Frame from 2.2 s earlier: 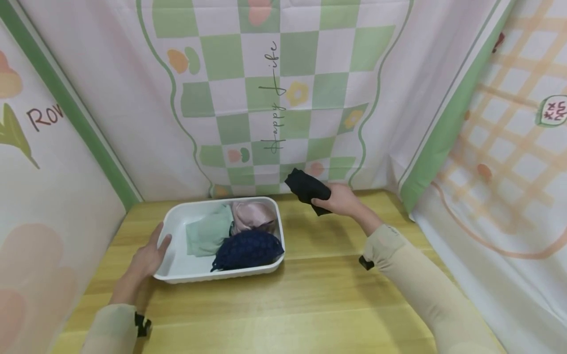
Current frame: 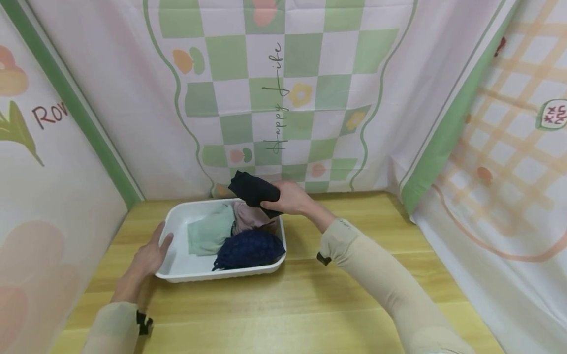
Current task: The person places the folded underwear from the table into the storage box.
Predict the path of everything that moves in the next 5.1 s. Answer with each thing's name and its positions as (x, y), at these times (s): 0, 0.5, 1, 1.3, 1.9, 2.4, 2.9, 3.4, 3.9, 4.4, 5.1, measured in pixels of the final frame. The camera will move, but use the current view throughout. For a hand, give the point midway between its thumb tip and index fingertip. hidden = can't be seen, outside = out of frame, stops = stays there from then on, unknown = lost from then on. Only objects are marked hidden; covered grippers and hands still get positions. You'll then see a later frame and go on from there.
black folded underwear: (254, 191) (242, 192) (229, 195) (220, 198) (207, 204) (200, 208) (197, 213) (201, 229) stops
right hand: (277, 201) (264, 199) (255, 203) (248, 204) (236, 208) (230, 210) (226, 214) (220, 216) (224, 213) (232, 212) (238, 217)

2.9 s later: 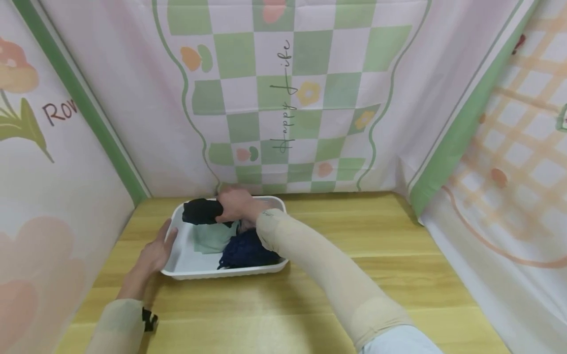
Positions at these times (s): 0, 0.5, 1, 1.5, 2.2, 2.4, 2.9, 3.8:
black folded underwear: (203, 211) (206, 228) stops
left hand: (182, 224) (182, 224) (183, 224) (184, 225) (184, 224) (183, 224) (185, 226) (207, 240)
right hand: (232, 213) (226, 215) (230, 212) (237, 211) (244, 216) (247, 216) (258, 219) (280, 229)

